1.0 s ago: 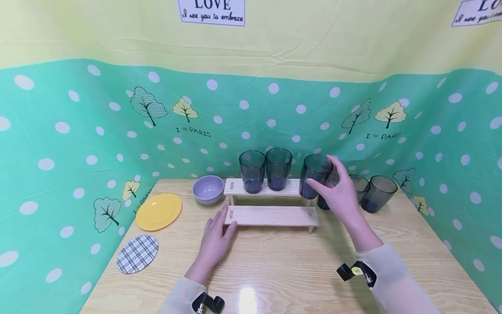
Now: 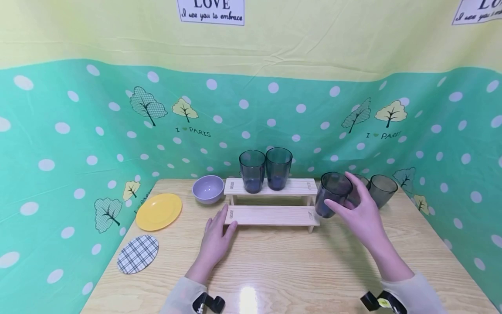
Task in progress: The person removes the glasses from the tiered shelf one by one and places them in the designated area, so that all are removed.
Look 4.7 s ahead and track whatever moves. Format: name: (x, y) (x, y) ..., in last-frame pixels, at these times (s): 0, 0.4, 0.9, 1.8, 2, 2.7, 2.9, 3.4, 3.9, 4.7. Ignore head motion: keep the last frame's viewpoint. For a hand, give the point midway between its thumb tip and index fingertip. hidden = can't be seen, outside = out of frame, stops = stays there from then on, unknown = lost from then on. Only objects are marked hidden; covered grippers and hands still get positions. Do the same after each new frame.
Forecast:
dark blue translucent glass: (332, 194) (340, 201) (343, 207) (340, 212) stops
right hand: (337, 186) (343, 191) (345, 197) (341, 203) (340, 204) (339, 205) (339, 205) (342, 200) (340, 187) (303, 167)

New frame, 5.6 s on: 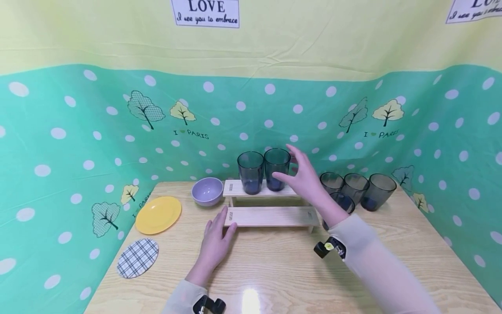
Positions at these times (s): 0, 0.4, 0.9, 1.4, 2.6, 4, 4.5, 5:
dark blue translucent glass: (276, 169) (277, 169) (277, 169) (281, 169) (333, 178) (382, 198) (374, 207) (368, 209)
right hand: (278, 158) (276, 158) (275, 159) (279, 159) (334, 164) (385, 188) (377, 197) (371, 200)

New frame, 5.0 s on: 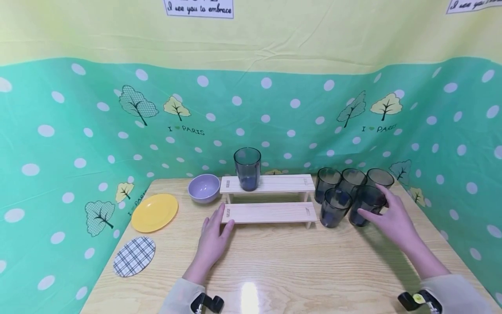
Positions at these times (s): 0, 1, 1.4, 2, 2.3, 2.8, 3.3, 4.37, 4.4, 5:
right hand: (368, 196) (364, 197) (364, 198) (366, 193) (367, 180) (342, 163) (296, 155) (248, 156) (248, 156) (245, 159)

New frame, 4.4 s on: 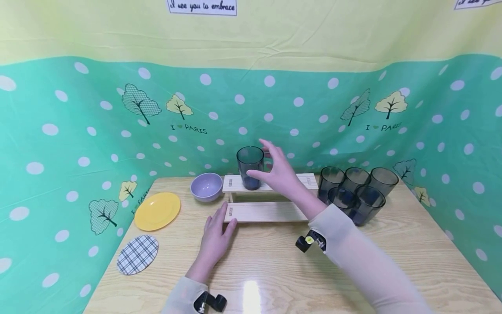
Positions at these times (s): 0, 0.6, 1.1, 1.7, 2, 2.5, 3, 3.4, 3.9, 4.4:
dark blue translucent glass: (250, 167) (250, 168) (250, 168) (251, 169) (253, 170) (270, 176) (296, 178) (325, 176) (363, 173) (402, 171)
right hand: (250, 155) (247, 158) (248, 158) (247, 160) (250, 161) (267, 168) (294, 169) (326, 167) (368, 162) (409, 161)

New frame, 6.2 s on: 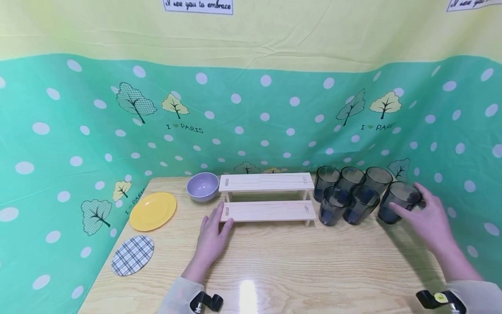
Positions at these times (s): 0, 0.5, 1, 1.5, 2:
dark blue translucent glass: (398, 202) (390, 204) stops
right hand: (407, 192) (398, 194) (394, 194) (394, 195) (399, 197)

